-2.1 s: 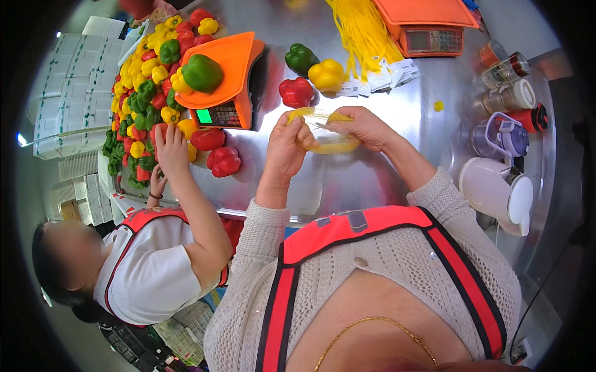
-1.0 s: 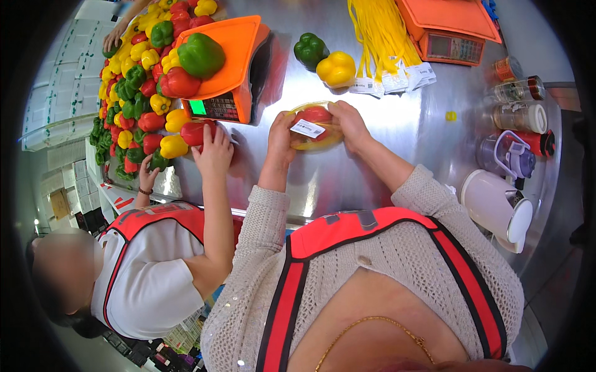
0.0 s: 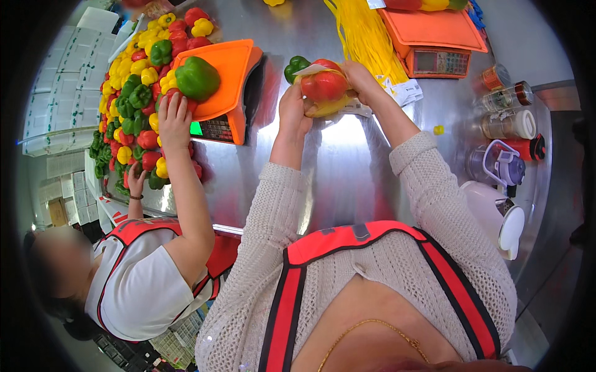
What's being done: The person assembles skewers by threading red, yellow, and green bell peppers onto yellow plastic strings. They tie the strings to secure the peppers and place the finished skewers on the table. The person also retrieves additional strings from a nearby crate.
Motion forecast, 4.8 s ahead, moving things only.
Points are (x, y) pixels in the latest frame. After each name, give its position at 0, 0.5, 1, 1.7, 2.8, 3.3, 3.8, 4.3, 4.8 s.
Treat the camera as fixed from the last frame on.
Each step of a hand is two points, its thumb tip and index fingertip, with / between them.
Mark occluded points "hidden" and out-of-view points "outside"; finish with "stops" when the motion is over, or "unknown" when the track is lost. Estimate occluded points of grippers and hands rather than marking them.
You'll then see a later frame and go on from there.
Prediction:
yellow mesh bag with label: (325, 91) (324, 90) (315, 99) (287, 54) (314, 130) (345, 164) (355, 240) (335, 220) (329, 242)
red bell pepper: (324, 82) (323, 82) (315, 97) (276, 43) (314, 132) (359, 192) (369, 276) (326, 257) (323, 259)
yellow bell pepper: (330, 105) (327, 103) (310, 125) (290, 60) hidden (339, 188) hidden outside outside
green bell pepper: (296, 68) (296, 68) (296, 68) (307, 82) hidden (327, 129) (348, 191) (334, 188) (328, 215)
left hand: (299, 78)/(309, 75) (302, 93)/(308, 95) (291, 90)/(295, 95) (271, 54)/(282, 51) (311, 119)/(309, 120) (309, 121)/(307, 129) (308, 229)/(292, 229) (311, 219)/(301, 222) (341, 209)/(336, 193)
right hand: (332, 65)/(332, 74) (335, 70)/(334, 81) (325, 71)/(328, 81) (303, 42)/(301, 49) (329, 110)/(331, 115) (343, 112)/(343, 118) (411, 127)/(412, 131) (385, 168)/(398, 163) (363, 213)/(363, 211)

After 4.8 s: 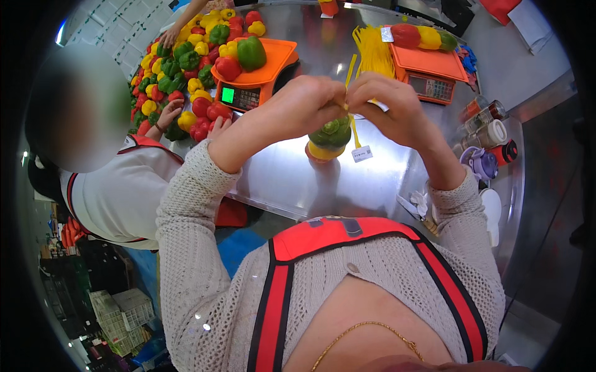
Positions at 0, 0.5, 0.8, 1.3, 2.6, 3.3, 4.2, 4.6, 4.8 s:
yellow mesh bag with label: (329, 138) (340, 139) (338, 161) (329, 171) (336, 163) (347, 160) (346, 164) (346, 160) (348, 144)
red bell pepper: (320, 156) (318, 163) (298, 190) (295, 185) (304, 176) (317, 184) (315, 175) (315, 172) (316, 180)
yellow bell pepper: (325, 150) (333, 148) (327, 169) (324, 173) (327, 167) (338, 168) (336, 170) (337, 165) (336, 164)
green bell pepper: (330, 132) (352, 125) (350, 153) (355, 158) (359, 153) (365, 145) (365, 151) (365, 150) (351, 136)
left hand: (342, 113)/(340, 102) (345, 97)/(347, 74) (338, 180)/(330, 147) (320, 156)/(310, 136) (313, 189)/(308, 154) (335, 188)/(339, 156) (331, 191)/(329, 160) (331, 180)/(323, 155) (354, 156)/(343, 119)
right hand: (356, 110)/(356, 97) (364, 85)/(355, 91) (376, 121)/(368, 128) (380, 129)/(372, 135) (386, 124)/(380, 132) (400, 104)/(394, 113) (397, 109)/(391, 119) (393, 116)/(387, 125) (371, 95)/(365, 113)

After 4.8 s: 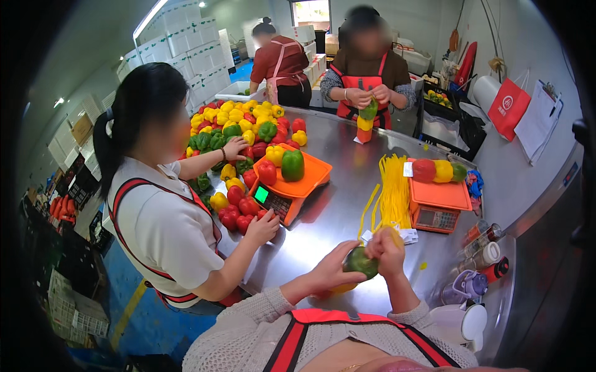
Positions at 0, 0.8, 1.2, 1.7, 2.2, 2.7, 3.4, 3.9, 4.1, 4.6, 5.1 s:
yellow mesh bag with label: (358, 268) (355, 258) (353, 250) (346, 254) (349, 254) (352, 266) (352, 258) (347, 264) stops
yellow bell pepper: (344, 283) hidden hidden (338, 269) (340, 272) (341, 273) (343, 273) (336, 277) stops
green bell pepper: (361, 262) (352, 274) (351, 262) (347, 252) (350, 257) (353, 267) (356, 256) (350, 266) (347, 260) (346, 258) (347, 263)
left hand: (360, 279)/(357, 246) (359, 268)/(362, 257) (349, 248)/(355, 243) (334, 235)/(346, 230) (342, 233)/(350, 228) (357, 245)/(357, 217) (359, 252)/(360, 241) (353, 251)/(353, 252) (350, 248)/(351, 247) (344, 251)/(340, 245) (345, 257)/(341, 250)
right hand: (384, 230)/(376, 244) (346, 258)/(347, 252) (363, 245)/(365, 240) (376, 227)/(365, 231) (371, 230)/(364, 229) (355, 249)/(351, 238) (359, 243)/(365, 232) (360, 246)/(352, 234) (362, 246)/(360, 243) (357, 256)/(352, 242) (355, 258)/(356, 236)

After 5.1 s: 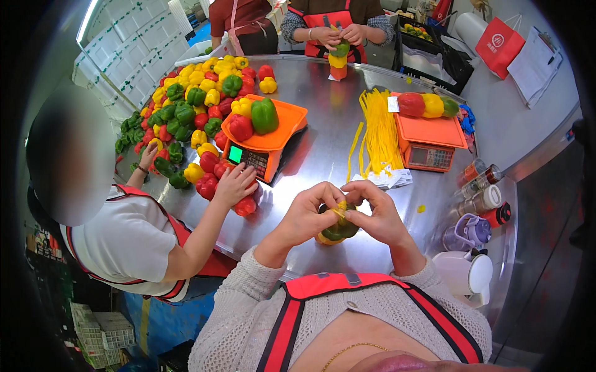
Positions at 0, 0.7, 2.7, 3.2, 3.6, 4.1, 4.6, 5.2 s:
yellow bell pepper: (327, 239) (333, 237) (327, 233) (328, 234) (332, 236) (332, 234) (335, 231) (336, 226)
green bell pepper: (339, 222) (343, 220) (336, 212) (338, 216) (342, 220) (340, 217) (343, 206) (345, 205)
left hand: (335, 215)/(331, 208) (338, 199)/(336, 198) (340, 203)/(338, 196) (338, 208)/(339, 203) (336, 199)/(339, 193) (338, 199)/(339, 194) (337, 200)/(340, 195) (341, 237)/(331, 191)
right hand: (347, 214)/(345, 189) (348, 203)/(344, 188) (349, 206)/(349, 202) (347, 203)/(345, 198) (345, 206)/(346, 202) (344, 203)/(345, 198) (356, 191)/(357, 189) (363, 185)/(362, 182)

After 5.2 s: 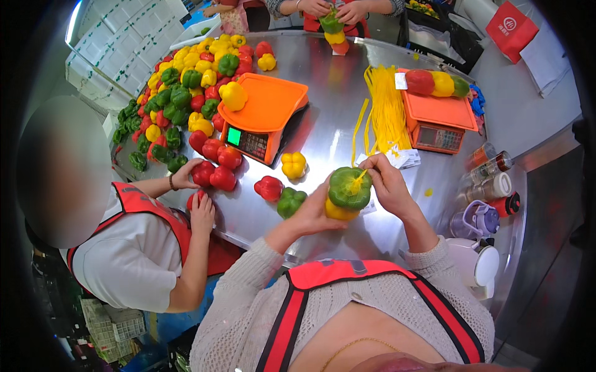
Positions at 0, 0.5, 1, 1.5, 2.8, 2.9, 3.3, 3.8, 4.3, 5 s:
yellow mesh bag with label: (347, 194) (337, 181) (410, 136) (450, 102) stops
red bell pepper: hidden (333, 220) (401, 173) (430, 100) stops
yellow bell pepper: (341, 210) (337, 185) (410, 133) (453, 103) stops
green bell pepper: (350, 188) (335, 147) (415, 101) (472, 105) stops
yellow mesh bag with label: (355, 138) (355, 138) (355, 138) (355, 138) (354, 204) (359, 217) (362, 221) (350, 224) (339, 215) (355, 223)
left hand: (347, 223)/(336, 173) (339, 176)/(334, 164) (399, 159)/(389, 127) (358, 217)/(359, 203) (344, 215)/(348, 213) (352, 225)/(353, 225) (367, 226)/(365, 216) (345, 198)/(349, 207) (329, 186)/(337, 192) (344, 204)/(348, 202)
right hand: (370, 169)/(369, 166) (359, 197)/(359, 185) (421, 145)/(408, 134) (419, 128)/(420, 121) (363, 213)/(359, 197) (366, 212)/(363, 204) (367, 217)/(366, 209) (374, 203)/(369, 204) (359, 214)/(356, 213) (363, 205)/(362, 206)

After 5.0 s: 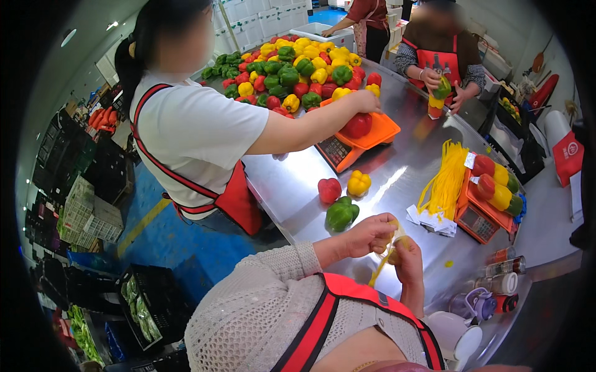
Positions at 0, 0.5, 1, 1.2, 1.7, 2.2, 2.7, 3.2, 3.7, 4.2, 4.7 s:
yellow mesh bag with label: (389, 249) (386, 245) (388, 240) (391, 239) (389, 236) (370, 230) (362, 193) (361, 185) (362, 178) (330, 183) (330, 187)
yellow bell pepper: (359, 183) (359, 183) (359, 183) (359, 183) (359, 183) (359, 183) (359, 183) (361, 188) (366, 179) (334, 182) (335, 185)
left hand: (393, 228)/(395, 228) (385, 215)/(387, 217) (384, 218)/(386, 221) (384, 224)/(386, 227) (381, 217)/(383, 219) (361, 221)/(367, 222) (352, 181)/(355, 184) (362, 174)/(359, 178) (365, 163)/(360, 164) (325, 170)/(322, 177) (317, 175)/(317, 179)
right hand: (400, 240)/(398, 242) (394, 246)/(394, 245) (404, 242)/(400, 239) (401, 236)/(397, 234) (392, 237)/(390, 236) (392, 231)/(388, 231) (381, 194)/(384, 196) (376, 190)/(373, 193) (375, 179)/(375, 177) (346, 176)/(344, 175) (346, 181)/(342, 182)

